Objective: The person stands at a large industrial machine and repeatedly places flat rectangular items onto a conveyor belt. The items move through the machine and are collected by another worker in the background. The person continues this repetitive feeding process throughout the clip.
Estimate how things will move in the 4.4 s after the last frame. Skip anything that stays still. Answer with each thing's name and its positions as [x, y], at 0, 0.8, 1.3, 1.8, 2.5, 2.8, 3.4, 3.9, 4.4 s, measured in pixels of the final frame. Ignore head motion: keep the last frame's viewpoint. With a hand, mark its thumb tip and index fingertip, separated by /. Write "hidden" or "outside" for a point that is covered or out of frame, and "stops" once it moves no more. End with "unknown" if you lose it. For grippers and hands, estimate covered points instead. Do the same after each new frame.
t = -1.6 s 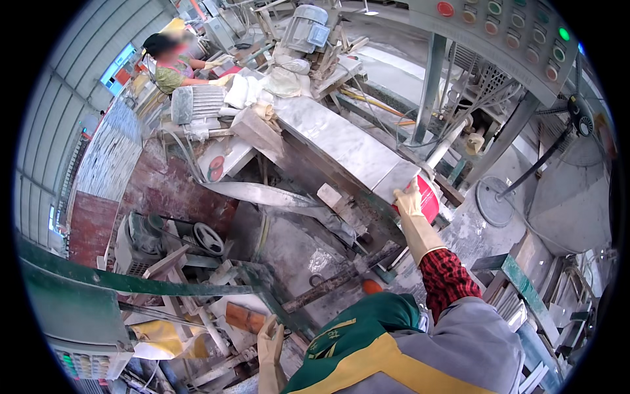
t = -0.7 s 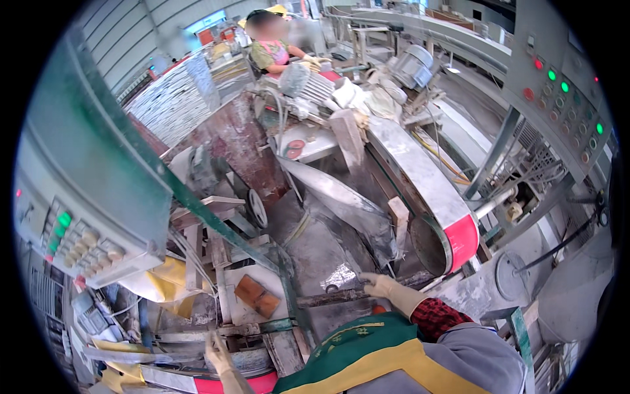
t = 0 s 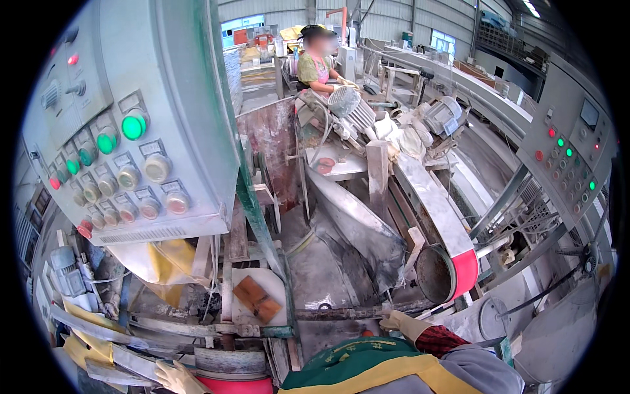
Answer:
white marble tile: [150, 370] [203, 382] [358, 276] [466, 254] [461, 254] [458, 243] stops
left hand: [177, 365]/[157, 364] [227, 380]/[207, 372] [373, 299]/[370, 275] [366, 301]/[368, 283] [339, 316]/[335, 302] [290, 316]/[283, 306] [177, 360]/[155, 361] [170, 361]/[154, 364] [166, 364]/[153, 367]
right hand: [380, 323]/[376, 314] [362, 326]/[356, 318] [357, 291]/[354, 280] [458, 263]/[471, 256] [455, 261]/[466, 260] [434, 274]/[441, 262] [367, 326]/[359, 321] [369, 327]/[361, 319] [368, 323]/[361, 314]

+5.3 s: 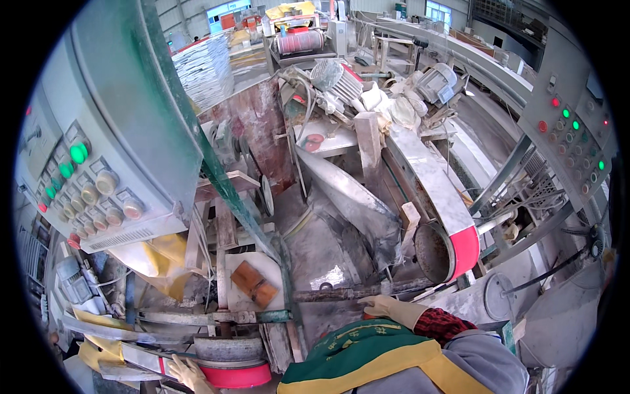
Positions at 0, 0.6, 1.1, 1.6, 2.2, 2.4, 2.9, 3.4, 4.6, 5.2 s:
white marble tile: [177, 369] [260, 323] [445, 240] [467, 235] [462, 224] stops
left hand: [187, 361]/[172, 356] [274, 333]/[255, 311] [394, 286]/[397, 261] [332, 299]/[327, 282] [283, 301]/[274, 290] [225, 312]/[218, 306] [172, 349]/[157, 356] [177, 352]/[162, 353] [186, 354]/[169, 354] [189, 354]/[172, 355]
right hand: [366, 310]/[359, 302] [342, 299]/[334, 291] [437, 255]/[451, 243] [456, 245]/[472, 241] [420, 250]/[423, 235] [371, 282]/[368, 269] [360, 308]/[353, 298] [355, 314]/[348, 302] [360, 315]/[353, 304] [361, 318]/[353, 307]

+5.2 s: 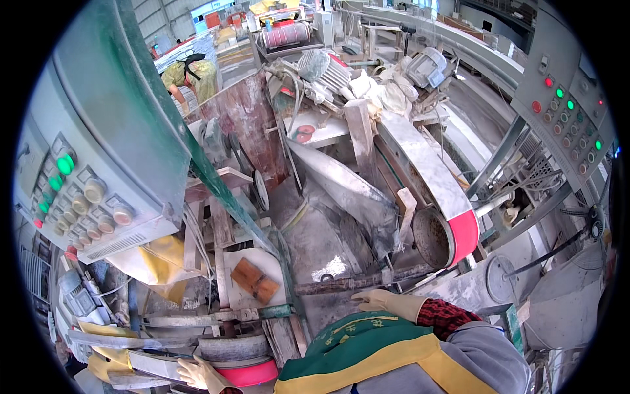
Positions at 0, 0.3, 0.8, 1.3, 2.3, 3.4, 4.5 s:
white marble tile: [175, 370] [175, 370] [201, 374] [366, 270] [463, 215] [456, 207] [456, 207]
left hand: [195, 359]/[178, 362] [188, 365]/[170, 368] [203, 366]/[185, 366] [296, 314]/[287, 288] [323, 299]/[316, 287] [181, 347]/[162, 354] [184, 360]/[172, 355]
right hand: [362, 307]/[354, 297] [365, 308]/[356, 297] [363, 300]/[354, 290] [338, 285]/[328, 280] [453, 224]/[467, 223] [364, 304]/[357, 294] [365, 308]/[356, 299]

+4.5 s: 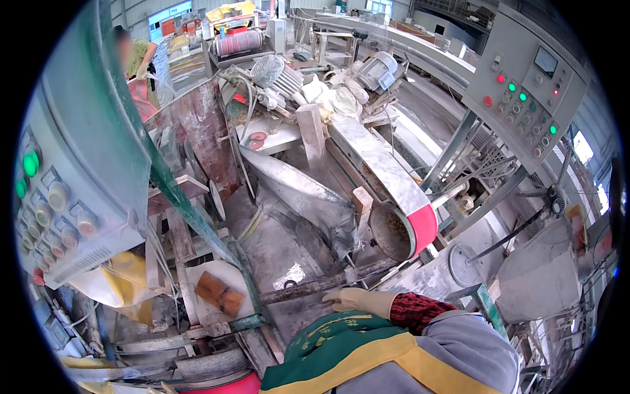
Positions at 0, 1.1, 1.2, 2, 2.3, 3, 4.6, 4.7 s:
white marble tile: hidden [229, 334] [287, 282] [414, 217] [415, 215] [414, 212] hidden hidden
left hand: [165, 386]/[152, 383] [242, 359]/[221, 343] [303, 300]/[295, 272] [291, 304]/[284, 289] [290, 309]/[283, 297] [241, 331]/[233, 320] [176, 373]/[161, 376] [176, 374]/[162, 378]
right hand: [335, 307]/[324, 299] [316, 296]/[305, 289] [312, 278]/[303, 267] [411, 222]/[427, 216] [410, 220]/[420, 217] [417, 216]/[431, 210] [344, 303]/[337, 295] [345, 301]/[338, 294]

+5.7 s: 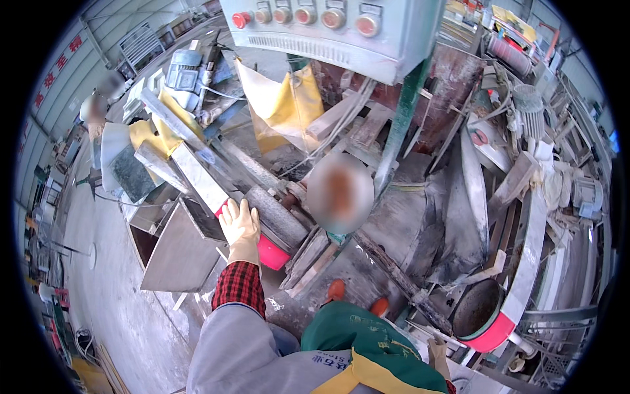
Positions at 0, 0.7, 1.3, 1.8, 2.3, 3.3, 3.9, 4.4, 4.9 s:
white marble tile: [213, 198] [213, 198] [213, 198] [213, 198] [213, 198] [224, 208] [316, 235] [495, 309] [507, 314]
left hand: [254, 211]/[243, 200] [274, 232]/[249, 204] [272, 226]/[253, 205] [276, 230]/[256, 209] [279, 232]/[259, 212] [244, 206]/[222, 200] [333, 261]/[318, 233] [433, 307]/[455, 286] [355, 264]/[358, 245]
right hand: [429, 340]/[433, 335] [429, 337]/[432, 333] [423, 346]/[426, 341] [421, 341]/[424, 336] [421, 341]/[423, 336] [426, 338]/[428, 333] [415, 299]/[416, 290] [485, 314]/[501, 315] [500, 313]/[508, 319]

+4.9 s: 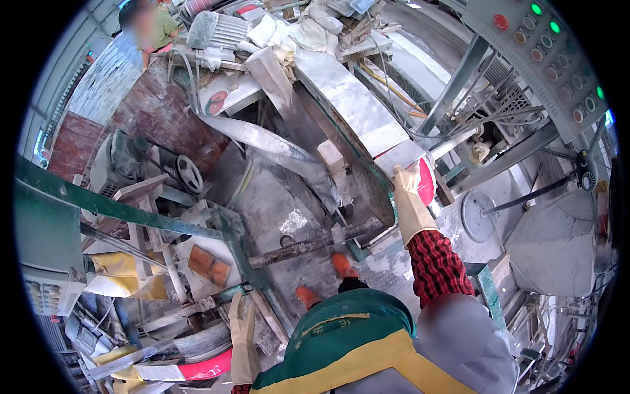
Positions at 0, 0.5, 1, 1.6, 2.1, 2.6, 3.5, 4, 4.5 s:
white marble tile: [167, 373] [167, 373] [167, 373] [187, 373] [240, 305] [402, 182] [406, 164] [406, 162] [404, 159]
left hand: [254, 307]/[241, 294] [259, 311]/[249, 300] [176, 342]/[162, 350] [187, 358]/[180, 366] [254, 311]/[233, 299] [318, 270]/[312, 242] [247, 309]/[238, 300] [241, 327]/[234, 321] [176, 349]/[168, 348]
right hand: [397, 166]/[412, 155] [394, 160]/[401, 160] [391, 209]/[404, 188] [370, 235]/[371, 216] [300, 269]/[294, 252] [395, 194]/[416, 179] [402, 173]/[417, 167] [402, 167]/[412, 165] [395, 204]/[410, 187]

